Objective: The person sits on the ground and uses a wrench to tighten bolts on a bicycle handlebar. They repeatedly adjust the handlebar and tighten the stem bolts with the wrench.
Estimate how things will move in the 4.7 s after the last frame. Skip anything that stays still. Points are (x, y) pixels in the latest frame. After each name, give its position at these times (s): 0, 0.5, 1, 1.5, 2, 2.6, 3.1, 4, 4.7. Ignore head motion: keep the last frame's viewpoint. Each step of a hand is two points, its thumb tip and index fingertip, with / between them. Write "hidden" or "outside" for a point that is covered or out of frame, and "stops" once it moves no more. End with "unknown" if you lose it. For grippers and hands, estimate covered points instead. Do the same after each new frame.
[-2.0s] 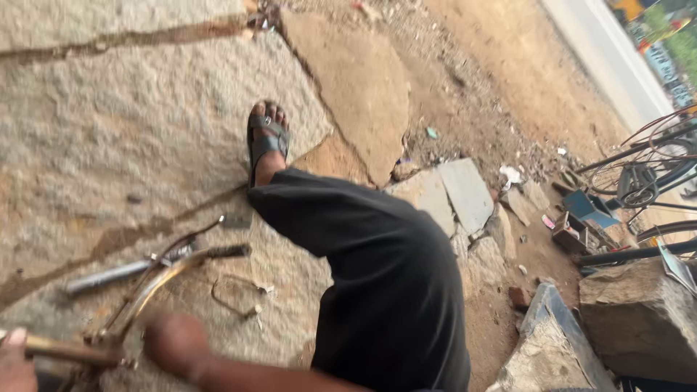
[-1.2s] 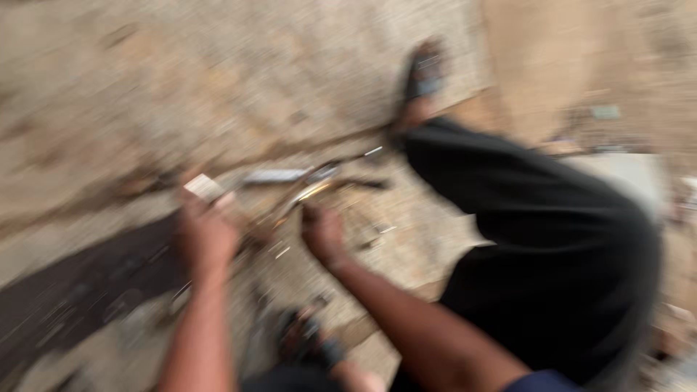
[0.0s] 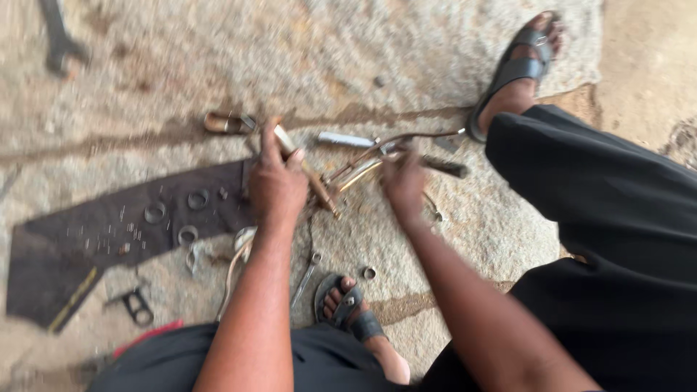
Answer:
rusty chrome bicycle handlebar with stem and brake levers: (327, 199) (329, 193) (320, 201) (321, 192) (323, 195) (327, 191) (323, 189) (318, 178) (322, 194)
small piece of brown sandpaper: (392, 159) hidden hidden hidden (400, 160) (359, 172) hidden hidden hidden
left hand: (301, 152)/(275, 116) (298, 152)/(267, 131) (298, 154)/(267, 140) (297, 152)/(269, 139) (294, 153)/(269, 141) (300, 147)/(263, 117) (302, 145)/(277, 109) (306, 150)/(283, 113) (303, 140)/(277, 102)
right hand: (388, 156)/(395, 149) (387, 170)/(390, 166) (365, 165)/(365, 167) (373, 174)/(378, 169) (379, 178)/(381, 177) (342, 173)/(341, 171) (339, 194)/(334, 194) (324, 189)/(324, 191) (327, 181)/(326, 185)

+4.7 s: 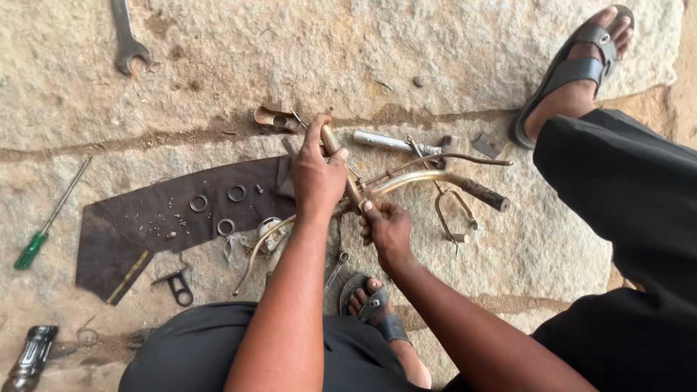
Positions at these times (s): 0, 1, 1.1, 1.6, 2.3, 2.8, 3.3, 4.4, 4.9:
rusty chrome bicycle handlebar with stem and brake levers: (357, 196) (352, 192) (354, 191) (332, 184) (366, 168) (409, 132) (370, 107) stops
small piece of brown sandpaper: hidden hidden hidden hidden hidden hidden (426, 101) (374, 152) (353, 185)
left hand: (343, 141)/(322, 103) (346, 153)/(326, 119) (346, 144)/(324, 112) (284, 83)/(301, 129) (227, 149)/(257, 183) (265, 153)/(291, 188) (374, 213)/(355, 182) (327, 174)/(340, 201) (326, 165)/(332, 190)
right hand: (363, 183)/(362, 187) (354, 181)/(356, 195) (356, 180)/(356, 192) (379, 143)/(383, 138) (389, 171)/(391, 156) (528, 37)/(506, 10) (441, 94)/(415, 96) (375, 152)/(357, 156) (397, 139)/(372, 137)

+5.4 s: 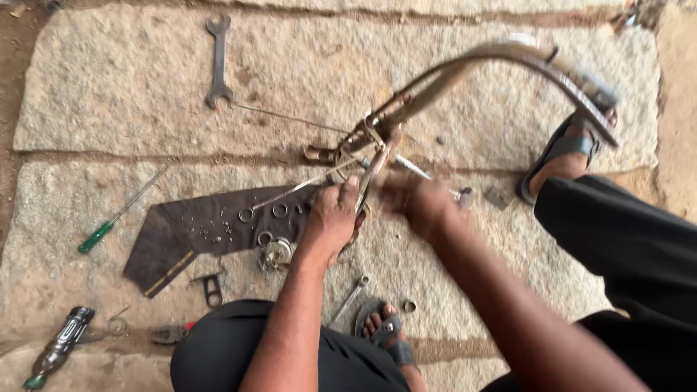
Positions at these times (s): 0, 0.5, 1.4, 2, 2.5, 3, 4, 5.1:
rusty chrome bicycle handlebar with stem and brake levers: (389, 131) (388, 125) (380, 116) (380, 123) (382, 122) (389, 122) (387, 129) (389, 118)
small piece of brown sandpaper: (386, 189) (394, 154) (382, 169) (376, 194) (389, 170) (394, 152) (371, 204) (365, 192)
left hand: (354, 174)/(358, 200) (355, 172)/(361, 197) (347, 169)/(354, 195) (346, 170)/(347, 201) (348, 169)/(352, 199) (352, 175)/(359, 198) (351, 165)/(355, 190) (340, 158)/(357, 175)
right hand: (402, 171)/(388, 175) (395, 175)/(384, 175) (392, 181)/(384, 182) (381, 183)/(377, 182) (400, 153)/(383, 162) (404, 152)/(389, 150) (385, 181)/(375, 181) (384, 181)/(374, 185)

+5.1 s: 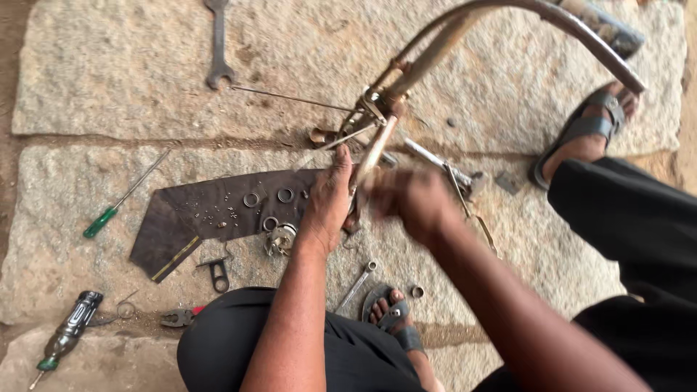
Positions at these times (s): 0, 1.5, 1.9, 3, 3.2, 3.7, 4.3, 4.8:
rusty chrome bicycle handlebar with stem and brake levers: (392, 106) (391, 103) (401, 104) (392, 98) (390, 101) (376, 119) (380, 118) (381, 112)
small piece of brown sandpaper: (368, 183) (377, 143) (364, 163) (386, 147) (386, 142) (417, 134) (402, 130) (409, 105)
left hand: (342, 149)/(359, 165) (326, 145)/(379, 182) (323, 146)/(385, 172) (319, 145)/(375, 178) (318, 145)/(374, 178) (369, 185)/(356, 157) (373, 174)/(358, 161) (367, 177)/(357, 170)
right hand: (388, 171)/(377, 176) (370, 153)/(376, 136) (371, 165)/(376, 157) (378, 162)/(378, 161) (379, 149)/(381, 145) (423, 142)/(423, 137) (404, 134)/(400, 135) (406, 121)/(400, 133)

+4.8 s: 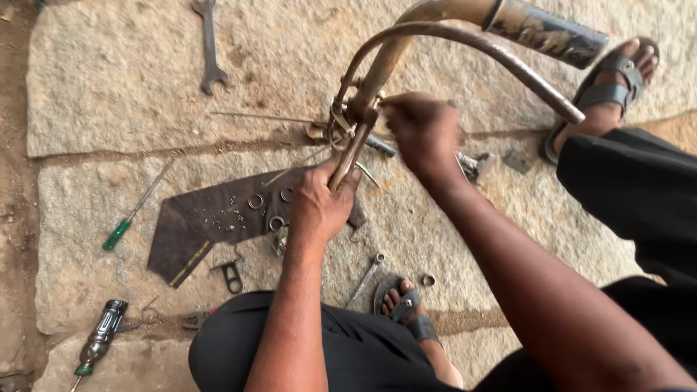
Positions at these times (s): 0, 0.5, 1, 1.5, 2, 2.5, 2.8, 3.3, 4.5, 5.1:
rusty chrome bicycle handlebar with stem and brake levers: (364, 113) (355, 124) (361, 126) (353, 115) (350, 110) (348, 107) (347, 117) (348, 122) (360, 103) (359, 120)
small piece of brown sandpaper: (391, 103) (392, 123) (383, 139) (375, 123) (367, 106) (378, 97) (376, 105) (386, 127) (380, 99) (391, 115)
right hand: (389, 119)/(386, 133) (377, 131)/(373, 133) (382, 131)/(380, 135) (368, 123)/(366, 125) (377, 124)/(371, 127) (376, 115)/(370, 119) (374, 118)/(369, 119) (373, 130)/(371, 127) (385, 102)/(376, 109) (389, 124)/(381, 128)

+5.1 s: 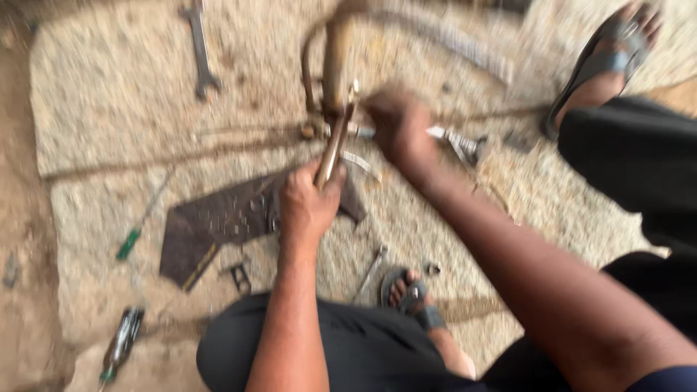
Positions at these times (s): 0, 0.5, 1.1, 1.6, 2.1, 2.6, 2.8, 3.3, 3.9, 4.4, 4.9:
rusty chrome bicycle handlebar with stem and brake levers: (341, 111) (387, 120) (383, 97) (387, 89) (390, 99) (394, 111) (394, 109) (381, 93) (367, 81) (362, 80) (351, 81)
small piece of brown sandpaper: (374, 103) (413, 110) (392, 137) (417, 82) (427, 83) (426, 109) (419, 102) (415, 115) (388, 118) (404, 62) (393, 90)
left hand: (343, 169)/(332, 164) (375, 180)/(371, 167) (378, 168)/(382, 151) (375, 176)/(385, 163) (376, 183)/(385, 162) (382, 177)/(383, 154) (379, 172)/(385, 148) (370, 169)/(383, 174) (353, 165)/(375, 151) (351, 171)/(374, 152) (347, 168)/(368, 144)
right hand: (372, 113)/(365, 117) (409, 109)/(405, 109) (398, 113)/(398, 121) (420, 107)/(419, 108) (423, 113)/(418, 115) (412, 104)/(402, 110) (427, 105)/(420, 106) (438, 104)/(434, 107) (385, 113)/(387, 116) (410, 87)/(400, 96) (400, 91)/(388, 97)

